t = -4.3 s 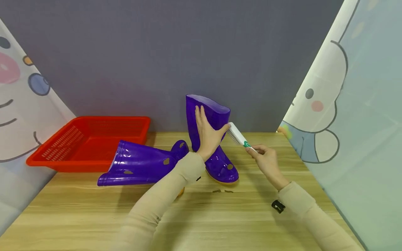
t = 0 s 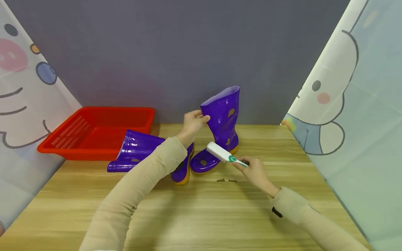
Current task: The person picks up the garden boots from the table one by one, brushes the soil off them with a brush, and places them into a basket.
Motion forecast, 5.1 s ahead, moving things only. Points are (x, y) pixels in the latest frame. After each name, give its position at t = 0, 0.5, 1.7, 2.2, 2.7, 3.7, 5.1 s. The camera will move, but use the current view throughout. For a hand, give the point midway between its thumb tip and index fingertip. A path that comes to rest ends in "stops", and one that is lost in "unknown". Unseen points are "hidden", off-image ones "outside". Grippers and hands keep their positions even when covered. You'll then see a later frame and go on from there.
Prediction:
white and green brush: (227, 156) (232, 153) (228, 162) (232, 169) (236, 171) (243, 171) (240, 171)
left hand: (209, 114) (216, 117) (210, 116) (209, 116) (209, 116) (215, 113) (204, 109)
right hand: (234, 166) (241, 161) (238, 169) (241, 178) (245, 181) (253, 180) (251, 180)

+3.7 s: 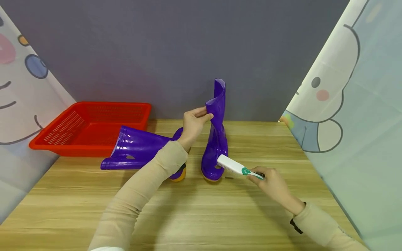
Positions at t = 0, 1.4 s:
left hand: (212, 110) (201, 106)

